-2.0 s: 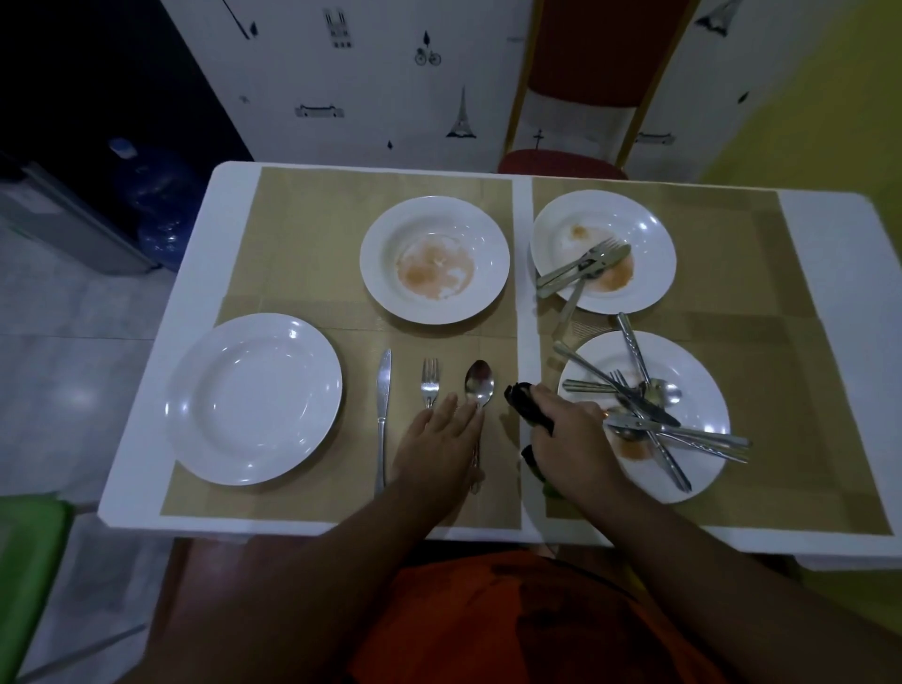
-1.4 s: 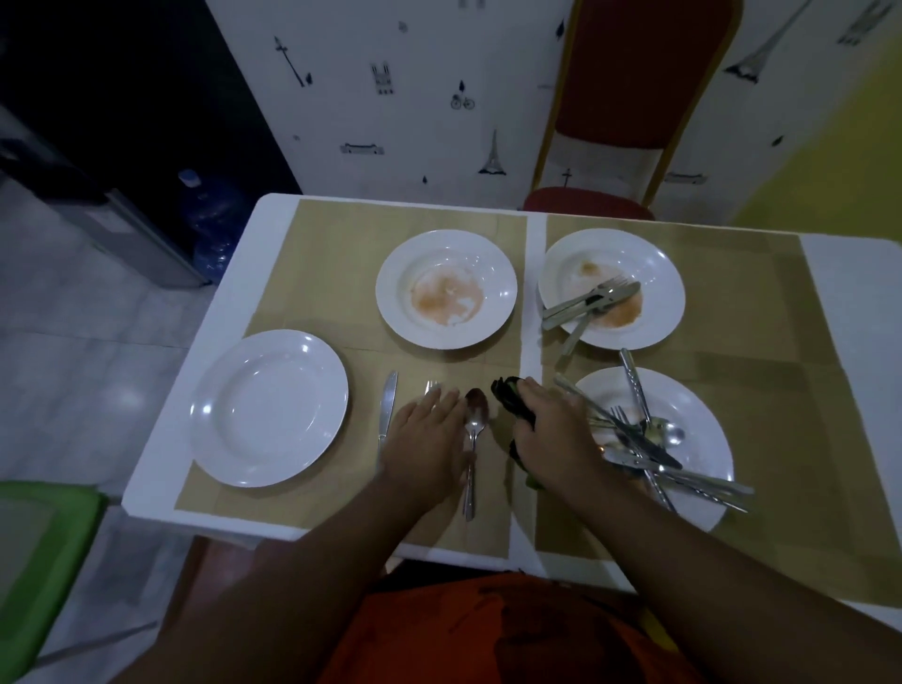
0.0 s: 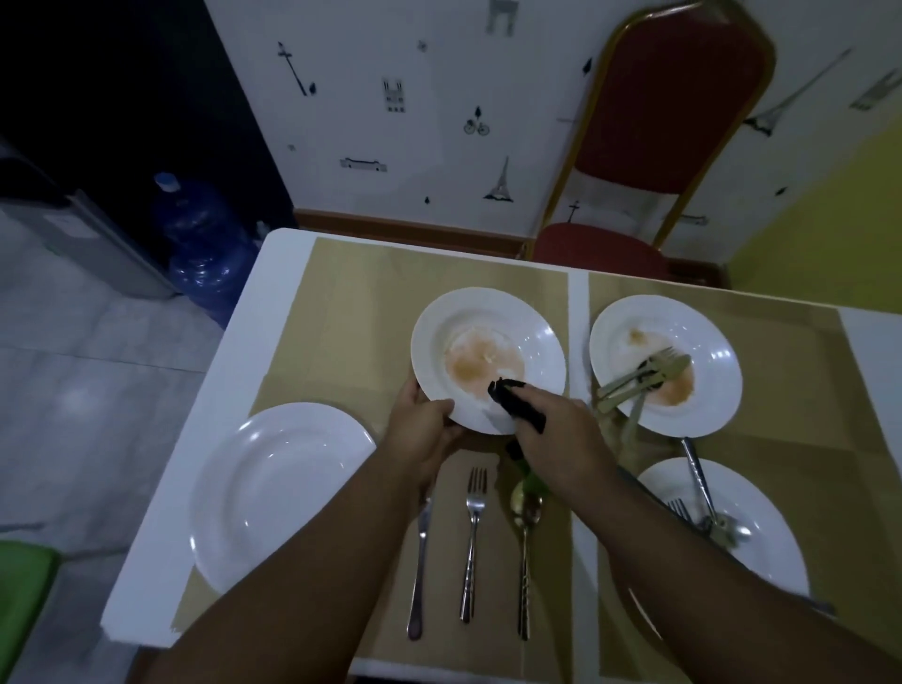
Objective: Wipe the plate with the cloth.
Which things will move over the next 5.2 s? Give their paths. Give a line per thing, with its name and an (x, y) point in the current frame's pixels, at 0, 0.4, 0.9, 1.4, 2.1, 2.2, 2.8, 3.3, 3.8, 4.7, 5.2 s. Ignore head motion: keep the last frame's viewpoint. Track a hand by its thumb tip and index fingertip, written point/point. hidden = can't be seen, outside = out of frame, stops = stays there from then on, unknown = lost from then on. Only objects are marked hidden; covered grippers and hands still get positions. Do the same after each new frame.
black and green cloth: (516, 405) (516, 461) (570, 485) (523, 509) (476, 563) (525, 590) (571, 553) (562, 564) (489, 591) (553, 444) (507, 434)
white deep plate: (488, 360) (514, 419) (534, 510) (520, 526) (533, 515) (518, 519) (520, 527) (529, 527) (531, 511) (533, 528) (548, 512)
left hand: (457, 409)/(447, 364) (471, 474)/(477, 437) (464, 544)/(478, 511) (425, 556)/(445, 517) (434, 546)/(458, 510) (423, 552)/(445, 516) (428, 553)/(450, 521) (430, 550)/(452, 523) (430, 527)/(457, 500) (435, 570)/(466, 521) (441, 557)/(476, 515)
right hand: (523, 418)/(501, 378) (528, 473)/(501, 440) (589, 525)/(569, 486) (547, 544)/(512, 500) (500, 601)/(458, 549) (556, 616)/(505, 574) (595, 588)/(559, 545) (593, 586)/(545, 541) (532, 621)/(474, 555) (564, 472)/(553, 406) (529, 466)/(511, 398)

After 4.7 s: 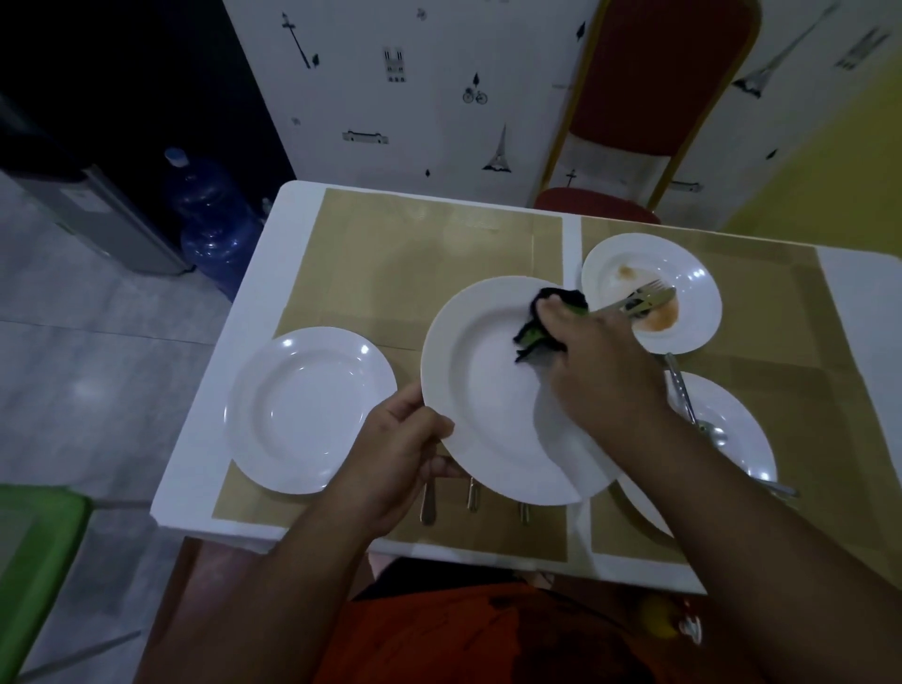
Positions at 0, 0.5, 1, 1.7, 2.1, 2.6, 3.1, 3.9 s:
black and green cloth: (544, 323) (505, 315) (457, 354) (484, 349) (550, 352) (555, 387) (494, 390) (391, 273)
white deep plate: (527, 389) (540, 378) (551, 373) (533, 358) (509, 360) (507, 368) (530, 362) (380, 251)
left hand: (445, 427)/(470, 384) (450, 418)/(479, 381) (458, 408)/(483, 383) (462, 399)/(485, 347) (441, 403)/(459, 355) (438, 416)/(456, 366) (478, 427)/(480, 369) (319, 269)/(317, 257)
right hand: (553, 345)/(544, 292) (524, 343)/(508, 284) (486, 373)/(447, 315) (500, 359)/(480, 309) (568, 364)/(542, 336) (571, 396)/(543, 363) (519, 408)/(481, 365) (418, 287)/(399, 282)

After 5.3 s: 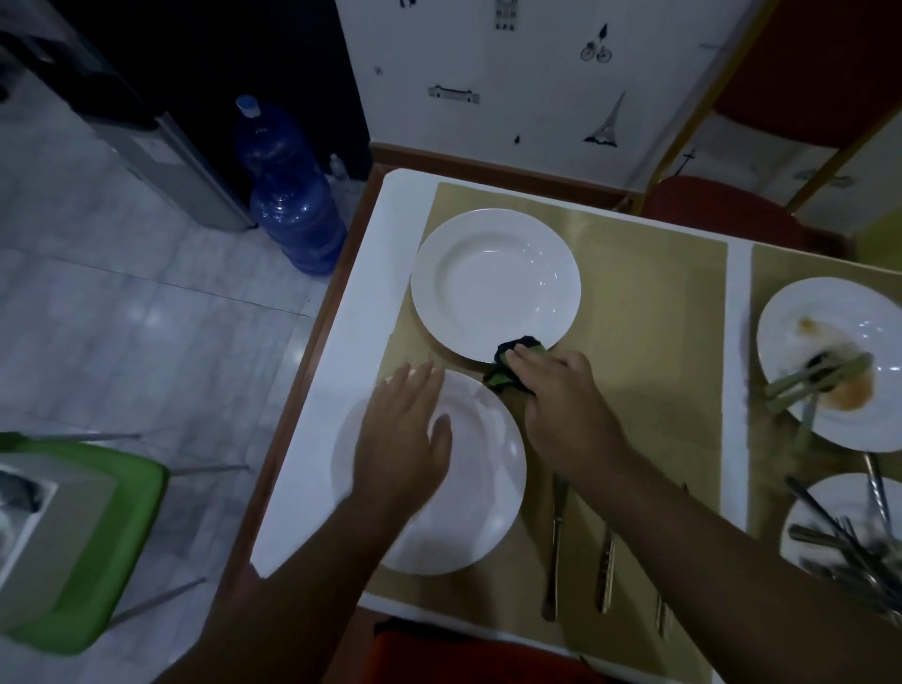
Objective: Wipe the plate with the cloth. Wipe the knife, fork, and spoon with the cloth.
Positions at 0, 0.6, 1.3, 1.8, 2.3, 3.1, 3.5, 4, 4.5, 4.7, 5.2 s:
black and green cloth: (510, 365) (521, 453) (688, 501) outside outside outside outside outside outside (881, 543) (702, 400)
silver table knife: (847, 540) (847, 540) (847, 540) (855, 551) (864, 563) (901, 600) outside outside (818, 568) (783, 534) (621, 383)
left hand: (448, 412)/(437, 369) (483, 493)/(456, 439) (656, 517)/(633, 449) (873, 553)/(867, 525) (892, 576)/(877, 577) outside outside outside outside (820, 547)/(807, 534) (637, 364)/(635, 343)
right hand: (538, 391)/(511, 346) (552, 481)/(517, 437) (719, 540)/(695, 474) outside outside outside outside outside outside outside/(897, 509) (738, 427)/(710, 371)

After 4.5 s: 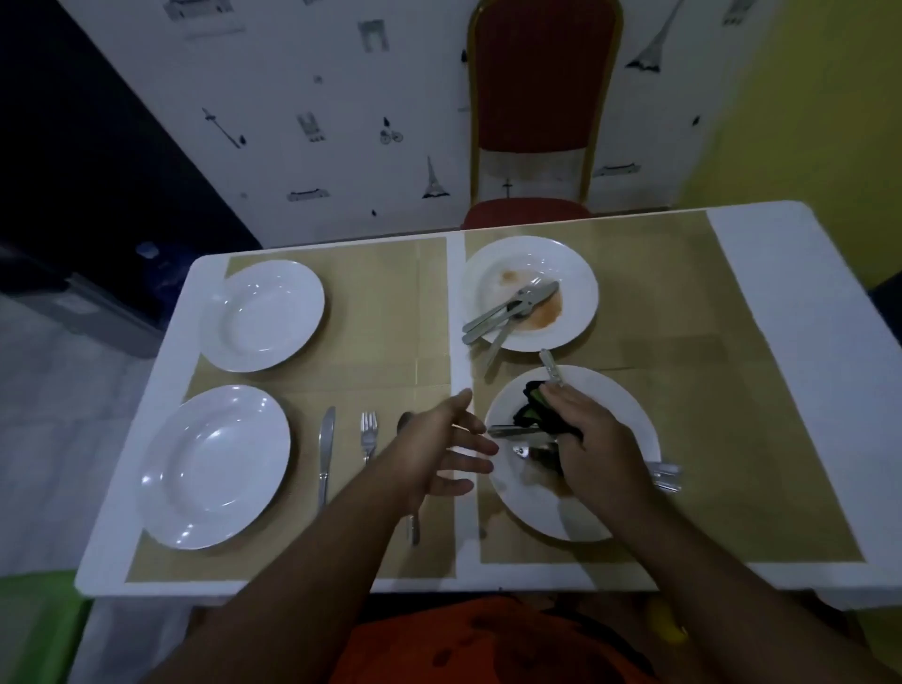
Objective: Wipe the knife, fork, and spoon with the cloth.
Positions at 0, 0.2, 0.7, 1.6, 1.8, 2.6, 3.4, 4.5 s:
black and green cloth: (540, 410) (473, 396) (381, 344) (370, 352) (367, 352) (580, 438) (613, 420) (538, 460)
silver table knife: (461, 434) (429, 417) (355, 355) (343, 339) stops
silver fork: (554, 374) (554, 374) (554, 374) (554, 374) (554, 374) (554, 374) (535, 399) hidden
left hand: (474, 400)/(488, 433) (441, 415)/(428, 408) (349, 336)/(354, 322) (339, 377)/(338, 340) (343, 374)/(336, 343) (526, 443)/(522, 424) (533, 405)/(524, 405) (520, 466)/(534, 476)
right hand: (568, 430)/(544, 384) (503, 413)/(472, 368) (406, 354)/(384, 322) (392, 368)/(371, 332) (391, 362)/(373, 323) (611, 457)/(589, 408) (640, 442)/(624, 392) (574, 482)/(539, 439)

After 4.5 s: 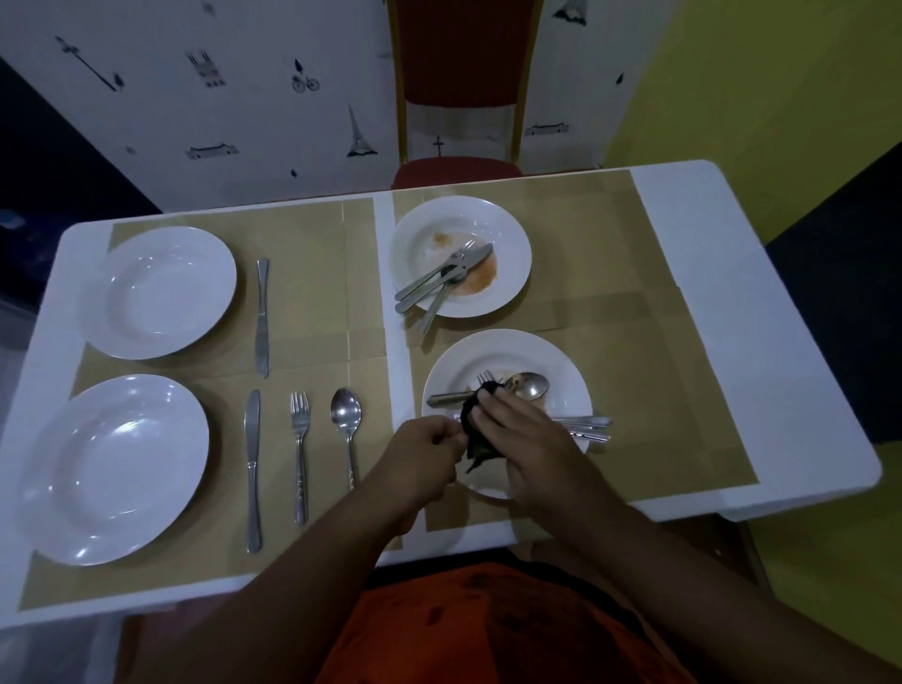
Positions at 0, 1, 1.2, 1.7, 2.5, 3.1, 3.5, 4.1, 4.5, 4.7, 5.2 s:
black and green cloth: (478, 426) (493, 415) (463, 414) (355, 370) (326, 323) (349, 355) (516, 397) (536, 385) (503, 406) (504, 387) (538, 361)
silver fork: hidden (447, 407) (403, 441) (314, 395) (306, 309) stops
silver spoon: (483, 392) (483, 392) (483, 392) (483, 392) (483, 392) (483, 392) (483, 392) (498, 408) (496, 417) (496, 422) (487, 416)
left hand: (461, 434)/(475, 442) (432, 418)/(447, 425) (417, 414)/(413, 424) (307, 373)/(316, 377) (308, 348)/(310, 311) (317, 358)/(323, 334) (459, 425)/(464, 398) (495, 413)/(501, 420) (482, 431)/(503, 432) (481, 431)/(497, 426) (475, 410)/(487, 420)
right hand: (513, 445)/(478, 405) (525, 420)/(493, 383) (493, 418)/(458, 384) (390, 377)/(351, 344) (346, 338)/(329, 298) (382, 369)/(352, 321) (544, 412)/(520, 373) (556, 398)/(540, 358) (539, 430)/(506, 386) (536, 409)/(502, 365) (553, 372)/(529, 334)

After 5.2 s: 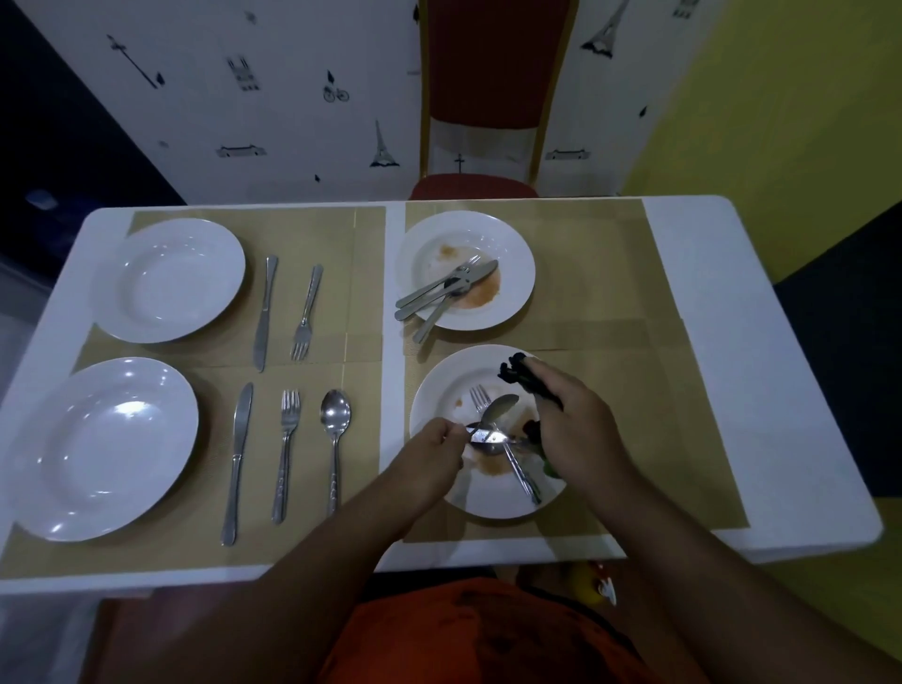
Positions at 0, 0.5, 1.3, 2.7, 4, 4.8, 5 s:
black and green cloth: (527, 379) (488, 416) (498, 392) (394, 368) (352, 327) (426, 355) (519, 385)
silver spoon: (472, 430) (469, 432) (464, 436) (345, 377) (347, 309) stops
left hand: (460, 423)/(472, 434) (464, 458)/(477, 460) (456, 437)/(471, 450) (348, 371)/(344, 363) (307, 330)/(304, 293) (408, 400)/(402, 371) (490, 450)/(485, 443)
right hand: (541, 391)/(520, 352) (521, 436)/(495, 388) (532, 414)/(505, 365) (411, 374)/(383, 343) (361, 331)/(359, 303) (443, 365)/(425, 327) (530, 389)/(507, 360)

